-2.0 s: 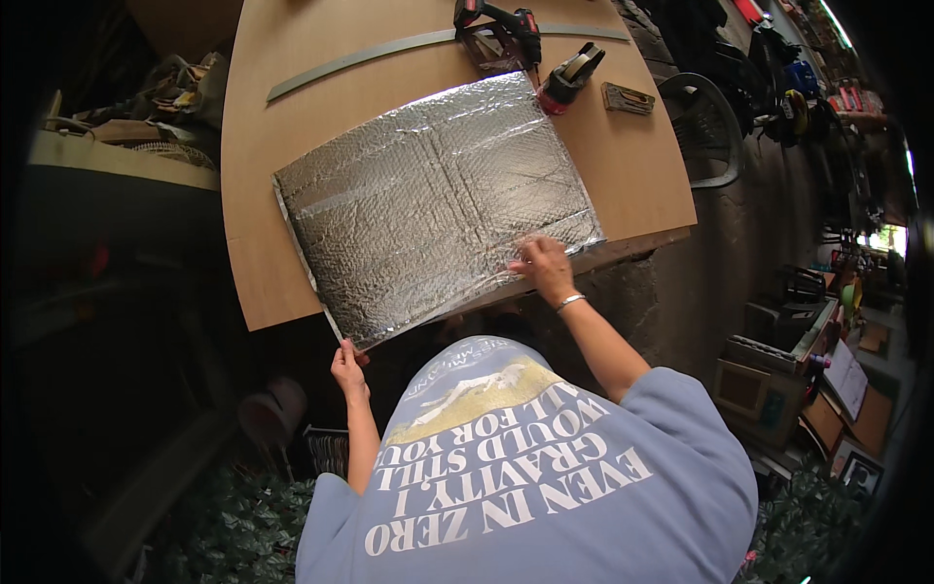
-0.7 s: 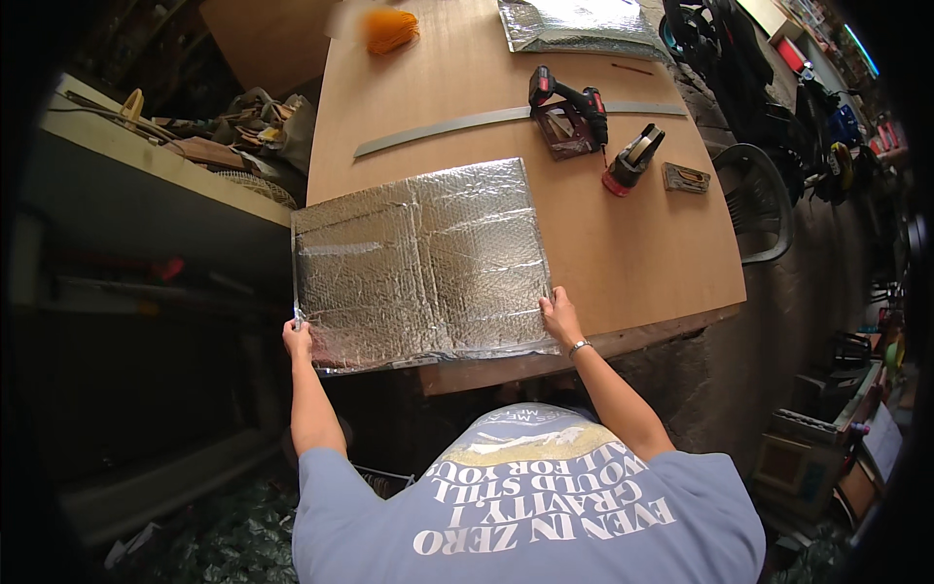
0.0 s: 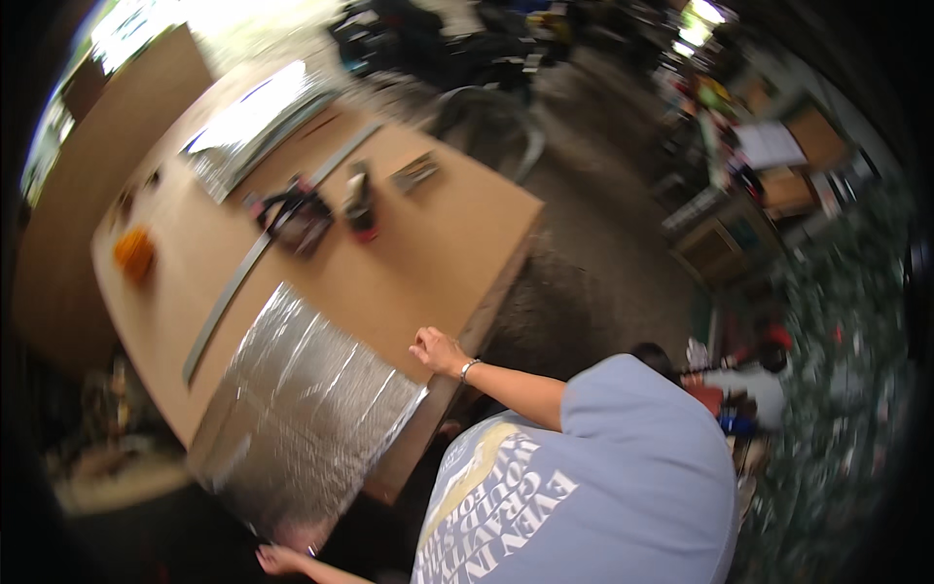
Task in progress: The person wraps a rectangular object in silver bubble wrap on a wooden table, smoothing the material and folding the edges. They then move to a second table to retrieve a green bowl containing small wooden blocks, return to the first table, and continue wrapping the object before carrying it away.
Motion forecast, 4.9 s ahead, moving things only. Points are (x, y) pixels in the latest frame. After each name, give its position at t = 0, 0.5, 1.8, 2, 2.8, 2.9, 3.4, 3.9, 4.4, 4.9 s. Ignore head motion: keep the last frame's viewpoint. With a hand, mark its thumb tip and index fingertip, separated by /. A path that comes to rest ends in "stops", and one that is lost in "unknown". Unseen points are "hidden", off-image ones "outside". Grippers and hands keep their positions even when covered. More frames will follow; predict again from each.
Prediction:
left hand: (256, 548)/(256, 550) (301, 450)/(294, 447) unknown
right hand: (415, 348)/(421, 343) (566, 381)/(571, 386) (649, 297)/(648, 304) (646, 297)/(644, 302) (689, 158)/(689, 161) (686, 145)/(686, 149) (668, 152)/(669, 156) (697, 104)/(697, 106) (700, 82)/(700, 86) (728, 90)/(727, 94)

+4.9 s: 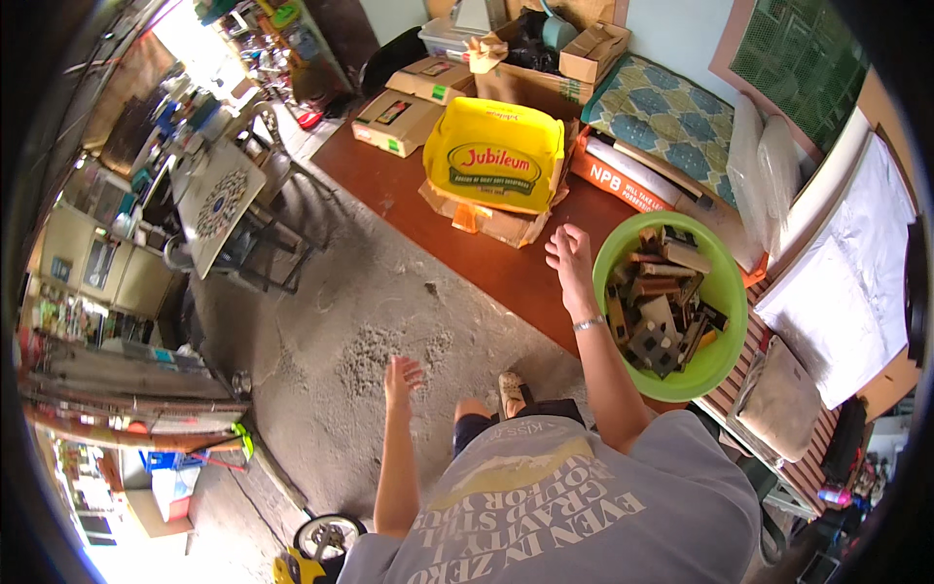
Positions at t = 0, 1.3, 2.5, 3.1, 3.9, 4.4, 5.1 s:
yellow Jubileum bag with cardboard: (493, 158) (503, 125) (685, 71) stops
green bowl of wooden blocks: (670, 305) (670, 305) (663, 314) (601, 270) (487, 178) (488, 182) (731, 344)
left hand: (392, 355)/(408, 356) (435, 106)/(460, 124) (611, 274)/(610, 274) (537, 224)/(542, 222) (431, 143)/(434, 146) (431, 144)/(436, 142) (691, 263)/(695, 262)
right hand: (562, 230)/(564, 230) (593, 186)/(612, 162) (727, 377)/(731, 383) (645, 345)/(652, 339) (527, 223)/(532, 224) (530, 221)/(539, 228) (761, 428)/(761, 429)

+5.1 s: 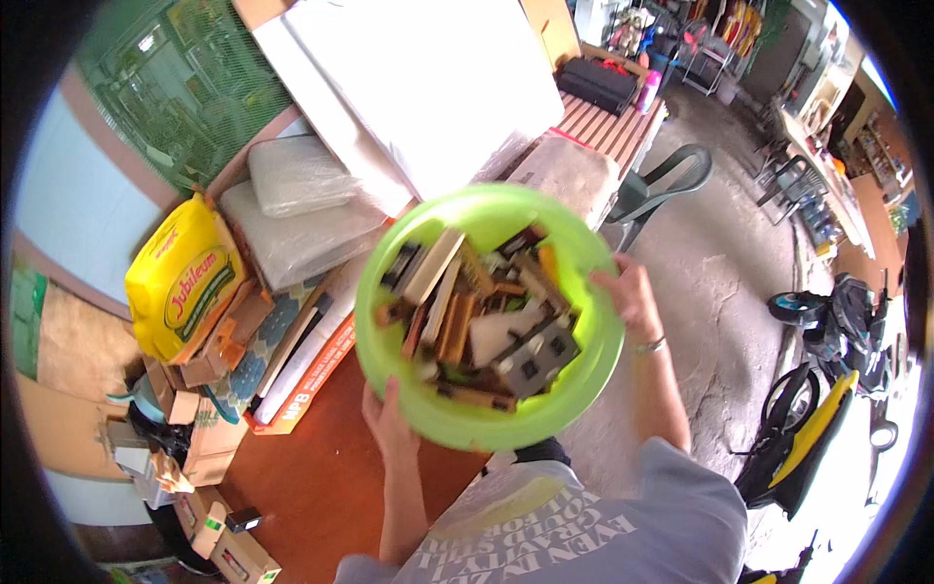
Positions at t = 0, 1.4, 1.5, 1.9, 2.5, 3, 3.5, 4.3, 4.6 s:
green bowl of wooden blocks: (489, 315) (553, 151) (561, 144) stops
left hand: (392, 377)/(391, 365) (488, 171)/(489, 186) (491, 189)/(493, 204) (485, 189)/(487, 200) (706, 335)/(701, 335) (728, 238)/(726, 243) (766, 200)/(763, 204) (732, 139)/(730, 142) (744, 103)/(743, 106)
right hand: (593, 273)/(592, 268) (643, 156)/(637, 168) (649, 189)/(644, 203) (619, 444)/(617, 452) (699, 408)/(695, 415) (755, 335)/(752, 341) (763, 295)/(761, 301) (781, 147)/(779, 149) (780, 128)/(779, 129)

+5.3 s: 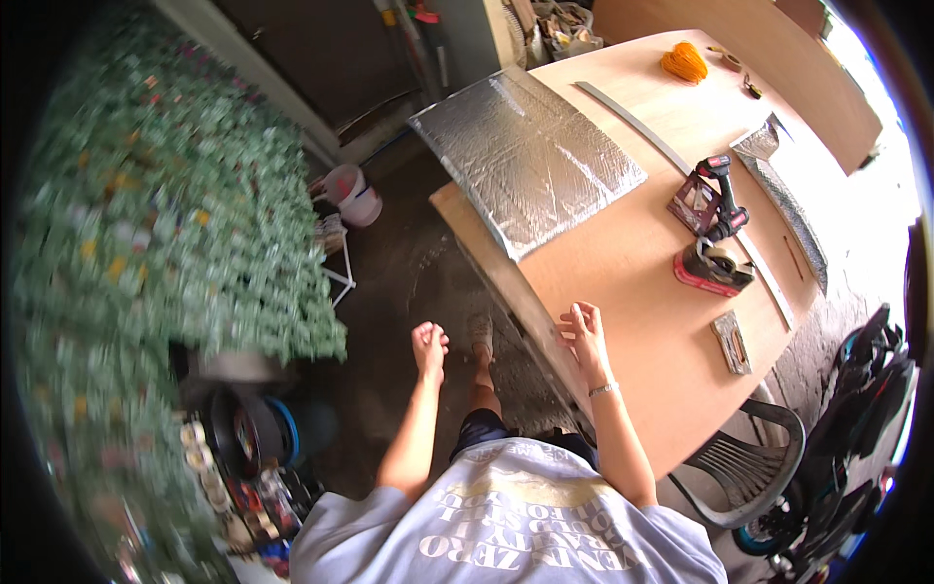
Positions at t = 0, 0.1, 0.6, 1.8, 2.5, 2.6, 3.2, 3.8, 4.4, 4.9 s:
flat silver bubble-foil sheet: (525, 158) (525, 158) (523, 156) (625, 418) outside outside hidden hidden hidden hidden
left hand: (436, 324)/(432, 323) (413, 262)/(409, 262) (440, 113)/(435, 112) (612, 276)/(627, 263) (720, 583)/(729, 580) outside unknown
right hand: (574, 307)/(574, 306) (562, 280)/(565, 283) (572, 232)/(584, 247) (635, 488)/(658, 477) outside outside unknown

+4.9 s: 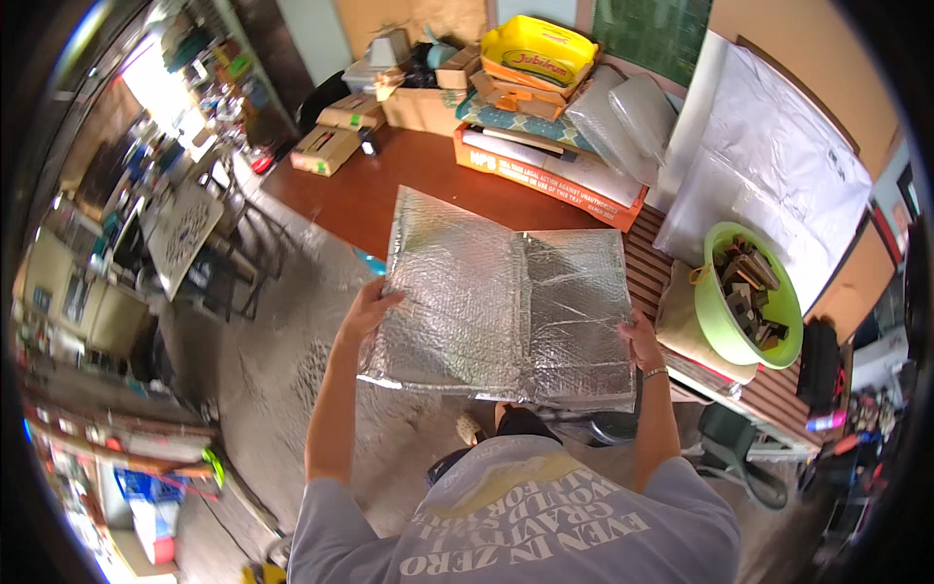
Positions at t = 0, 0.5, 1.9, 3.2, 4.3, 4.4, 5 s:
flat silver bubble-foil sheet: (511, 310) (508, 267) (509, 273) (509, 273) hidden hidden hidden
small black box: (369, 143) (369, 143) (421, 122) (384, 114) hidden hidden hidden
left hand: (402, 296)/(402, 289) (415, 242)/(403, 244) (438, 136)/(427, 136) (427, 227)/(428, 225) (648, 536)/(648, 533) (671, 548)/(672, 544) (675, 562)/(674, 557)
right hand: (620, 323)/(620, 310) (603, 325)/(605, 327) (462, 336)/(468, 334) (413, 410)/(413, 415) outside outside/(511, 583) outside

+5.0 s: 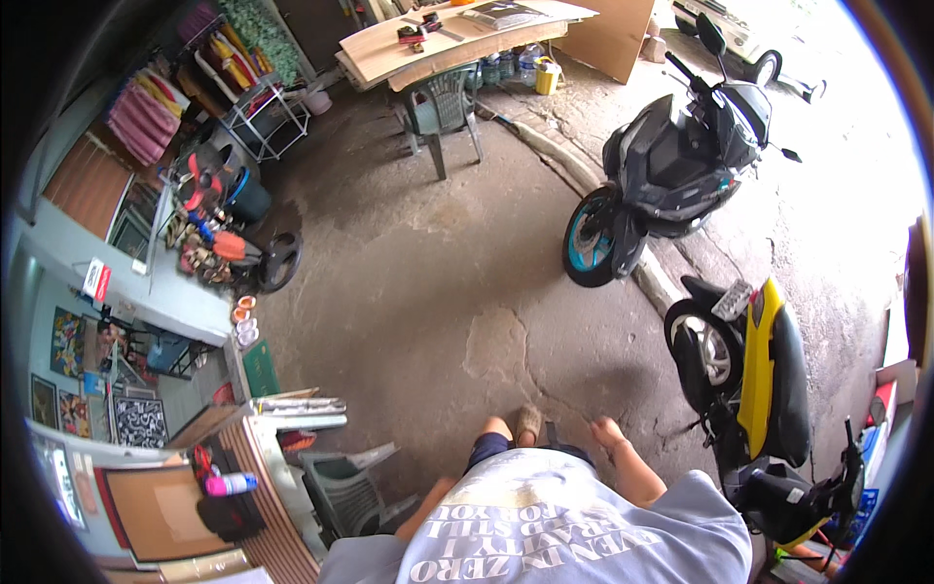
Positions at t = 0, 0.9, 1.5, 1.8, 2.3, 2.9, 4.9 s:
silver foil package with yellow label: (504, 15) (504, 15) (504, 15) (504, 15) (507, 20) (510, 33) outside
left hand: (461, 473)/(459, 474) (478, 131)/(477, 135) (505, 58)/(502, 61) (488, 25)/(485, 32) (486, 28)/(489, 36) (487, 37)/(483, 50) (498, 0)/(506, 9)
right hand: (590, 425)/(593, 428) (573, 242)/(573, 249) (578, 64)/(579, 70) (566, 16)/(565, 22) (532, 20)/(536, 30) (519, 21)/(522, 33) outside/(546, 7)

